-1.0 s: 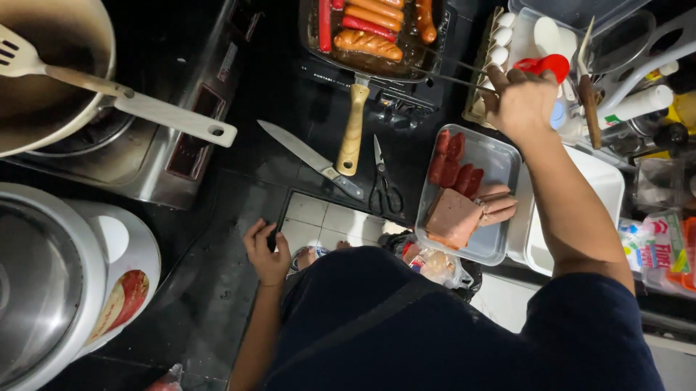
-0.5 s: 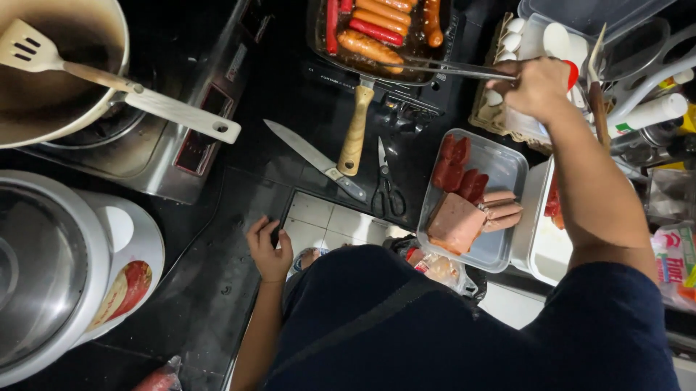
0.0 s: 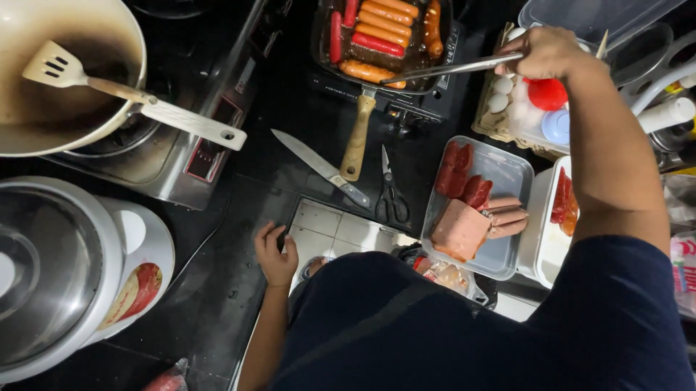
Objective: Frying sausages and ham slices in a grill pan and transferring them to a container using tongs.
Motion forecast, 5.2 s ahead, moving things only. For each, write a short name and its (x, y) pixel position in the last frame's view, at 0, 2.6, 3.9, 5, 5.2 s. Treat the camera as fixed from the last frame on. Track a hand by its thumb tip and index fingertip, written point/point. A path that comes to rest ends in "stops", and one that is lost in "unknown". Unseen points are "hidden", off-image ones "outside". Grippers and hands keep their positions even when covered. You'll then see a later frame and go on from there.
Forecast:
metal tongs: (457, 68) (441, 52) (452, 40) (452, 135) (458, 132)
red hot dog: (350, 12) (383, 48) (375, 47) stops
right hand: (500, 71)/(495, 60) (471, 66)/(487, 65) (476, 62)/(503, 73) (462, 184)/(458, 187) (466, 184)/(464, 181)

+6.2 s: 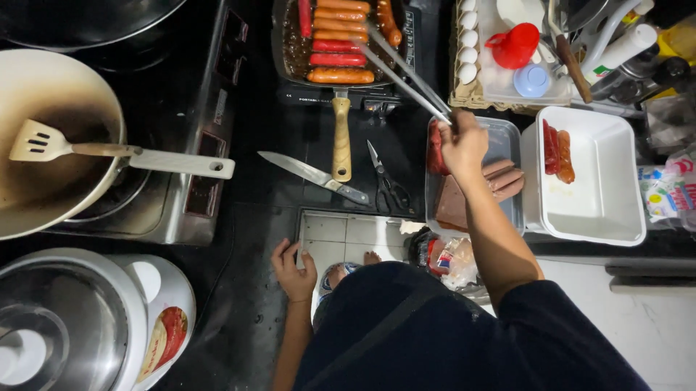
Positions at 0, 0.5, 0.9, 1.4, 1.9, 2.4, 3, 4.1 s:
metal tongs: (410, 79) (412, 69) (401, 60) (401, 52) (413, 39) (413, 64) (416, 65) (409, 49)
thick scored orange sausage: (340, 76) (340, 76) (341, 75) (343, 47) (359, 17) (345, 62) (345, 73) (344, 72)
right hand: (438, 124)/(448, 114) (456, 81)/(462, 72) (442, 59)/(438, 43) (449, 59)/(440, 54) (448, 59)/(449, 57) (450, 72)/(448, 58) (460, 79)/(463, 66) (451, 40)/(442, 29)

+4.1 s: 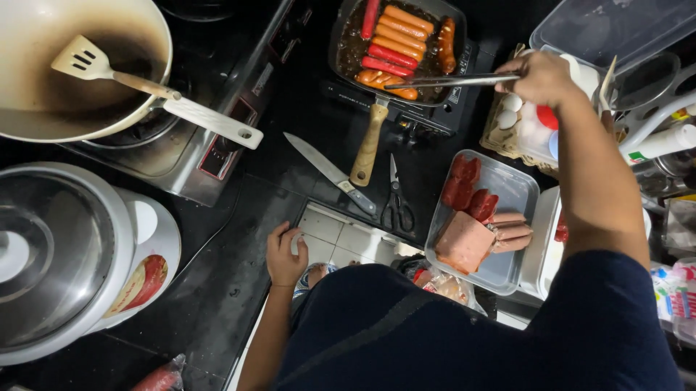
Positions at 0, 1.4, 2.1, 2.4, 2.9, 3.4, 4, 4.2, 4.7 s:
metal tongs: (455, 81) (494, 76) (456, 59) (465, 61) (475, 74) (467, 86) (460, 81) (531, 140) (629, 291)
thick browned scored sausage: (447, 46) (447, 46) (441, 48) (441, 50) (437, 38) (431, 42) (432, 28) (492, 75) (615, 233)
left hand: (299, 237)/(299, 228) (296, 239)/(297, 230) (297, 240)/(297, 232) (293, 240)/(294, 232) (293, 242)/(294, 232) (297, 241)/(297, 233) (301, 238)/(296, 228) (300, 240)/(292, 228) (361, 278)/(353, 266)
right hand: (497, 85)/(492, 73) (517, 108)/(532, 115) (478, 67)/(479, 64) (493, 73)/(506, 63) (512, 114)/(513, 114) (493, 127)/(497, 126) (478, 130)/(480, 126) (533, 184)/(529, 170) (645, 336)/(642, 342)

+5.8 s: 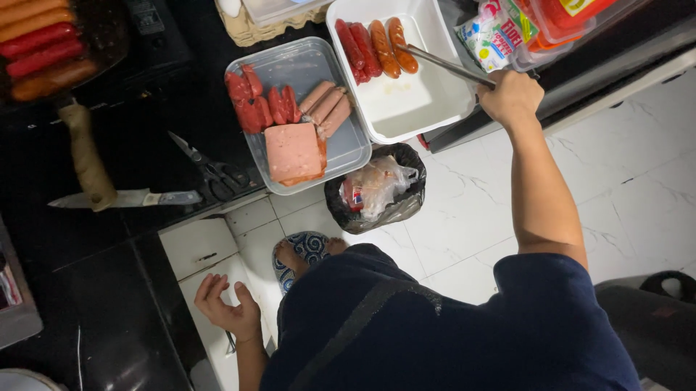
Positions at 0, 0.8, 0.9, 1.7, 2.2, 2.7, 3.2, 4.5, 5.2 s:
metal tongs: (450, 67) (470, 39) outside (134, 19) outside outside outside outside outside
thin orange sausage: (35, 24) (35, 24) (35, 24) (35, 24) (35, 24) (35, 24) (35, 24) (20, 20) (34, 20)
left hand: (236, 284)/(225, 278) (194, 292)/(182, 286) (177, 292)/(166, 285) (128, 299)/(117, 293) (138, 285)/(122, 283) (139, 282)/(127, 279) (142, 280)/(131, 277) (146, 278)/(137, 272) (147, 278)/(137, 273)
right hand: (483, 87)/(486, 88) (488, 71)/(500, 59) (466, 59)/(477, 48) (180, 30)/(187, 21) outside outside outside outside outside

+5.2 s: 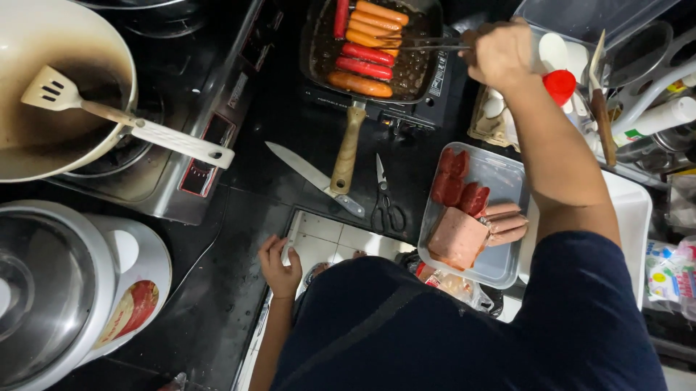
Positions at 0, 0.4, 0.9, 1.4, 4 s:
metal tongs: (426, 43) (429, 40) (442, 27) (412, 22) hidden
right hand: (464, 63)/(488, 60) (470, 43)/(474, 39) (484, 35)/(489, 32) (444, 20)/(447, 16) outside/(478, 6)

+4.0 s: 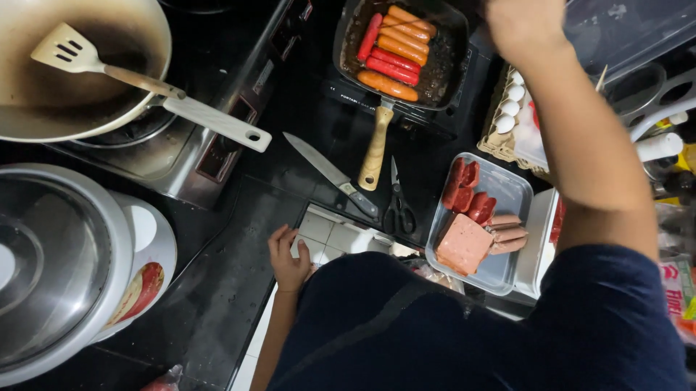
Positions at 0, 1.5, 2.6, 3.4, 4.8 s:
metal tongs: hidden (450, 109) (460, 82) (472, 82) (600, 274)
thick scored orange sausage: (387, 85) (385, 89) (402, 66) (426, 43) (596, 231)
right hand: (516, 11)/(515, 24) (483, 137)/(491, 122) (500, 102)/(502, 97) (496, 114)/(502, 109) (592, 307)/(604, 314)

